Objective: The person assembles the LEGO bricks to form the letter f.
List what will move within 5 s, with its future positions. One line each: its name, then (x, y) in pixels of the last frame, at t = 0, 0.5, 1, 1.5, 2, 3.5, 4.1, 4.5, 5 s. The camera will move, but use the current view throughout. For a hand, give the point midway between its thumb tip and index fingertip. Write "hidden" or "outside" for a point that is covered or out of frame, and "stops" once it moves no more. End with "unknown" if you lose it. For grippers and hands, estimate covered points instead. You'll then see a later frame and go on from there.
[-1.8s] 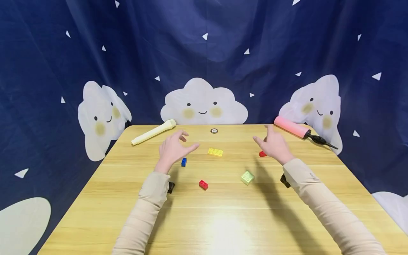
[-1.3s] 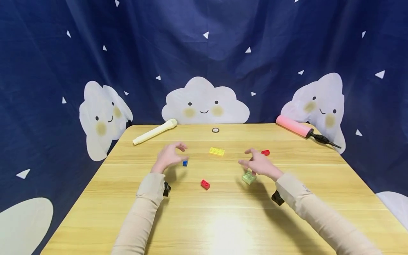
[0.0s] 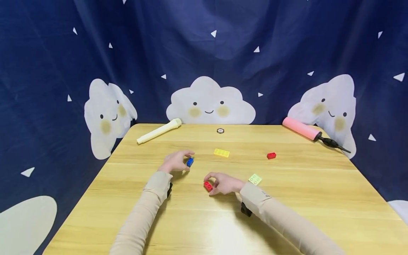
red LEGO brick: (208, 186) (208, 186) (214, 189) (227, 190) (236, 191) hidden hidden hidden hidden
blue LEGO brick: (190, 162) (190, 163) (190, 165) (205, 169) (225, 178) (241, 187) stops
left hand: (191, 162) (190, 163) (191, 164) (205, 169) (225, 181) (241, 192) stops
right hand: (205, 189) (205, 191) (212, 194) (225, 195) (233, 195) (239, 196) stops

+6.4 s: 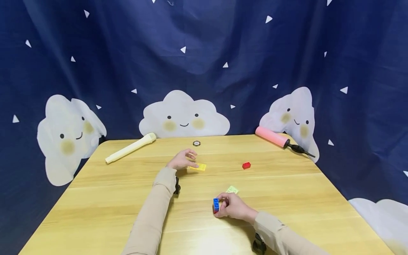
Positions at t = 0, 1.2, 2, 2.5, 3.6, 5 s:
flat yellow LEGO plate: (199, 166) (203, 170) (219, 202) stops
left hand: (196, 161) (198, 170) (214, 204) (215, 205) stops

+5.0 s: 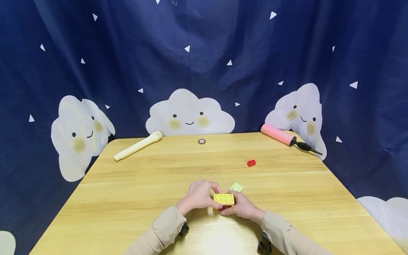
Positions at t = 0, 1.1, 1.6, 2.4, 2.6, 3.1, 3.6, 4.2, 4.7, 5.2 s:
red LEGO brick: (251, 163) (251, 163) (251, 163) (248, 167) (243, 168) (223, 189) (221, 197) stops
right hand: (221, 208) (252, 170) (251, 164) (247, 169) (242, 171) (223, 192) (220, 202) (219, 202) stops

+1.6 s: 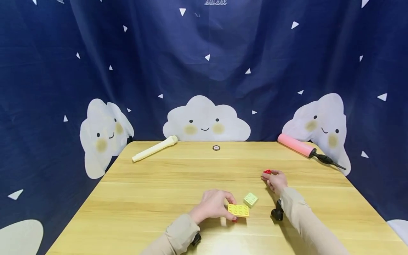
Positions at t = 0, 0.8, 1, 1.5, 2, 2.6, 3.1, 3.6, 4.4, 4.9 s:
flat yellow LEGO plate: (238, 210) (238, 210) (239, 210) (238, 210) (231, 208) (231, 208) (232, 207) (237, 208) (241, 210) (241, 211)
red LEGO brick: (267, 172) (264, 176) (259, 177) (239, 197) (237, 205) (235, 206) (235, 205) (235, 207) (238, 208) (238, 209)
right hand: (267, 173) (263, 178) (258, 179) (238, 200) (235, 210) (234, 210) (233, 211) (233, 213) (242, 214) (242, 217)

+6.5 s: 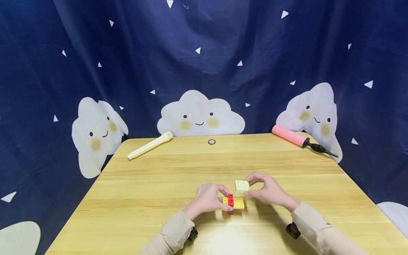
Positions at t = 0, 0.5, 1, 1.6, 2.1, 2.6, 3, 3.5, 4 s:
red LEGO brick: (231, 213) (231, 213) (230, 214) (230, 214) (229, 214) (230, 214) (229, 215) (225, 187) (222, 174)
blue LEGO brick: hidden hidden (230, 211) (230, 211) (230, 211) (230, 211) (229, 211) (225, 179) (222, 167)
flat yellow LEGO plate: (235, 203) (234, 206) (233, 206) (233, 207) (233, 206) (233, 207) (233, 206) (229, 175) (226, 166)
red LEGO brick: (231, 200) (231, 205) hidden hidden (231, 206) (230, 206) (230, 204) (225, 170) (222, 163)
pale green LEGO brick: (242, 186) (236, 196) (236, 196) (236, 196) (235, 197) (235, 198) (234, 196) (229, 168) (225, 161)
left hand: (231, 205) (230, 206) (231, 201) (230, 202) (226, 207) (226, 206) (225, 206) (220, 178) (218, 166)
right hand: (244, 190) (236, 199) (237, 201) (237, 202) (237, 202) (239, 209) (238, 209) (233, 177) (229, 166)

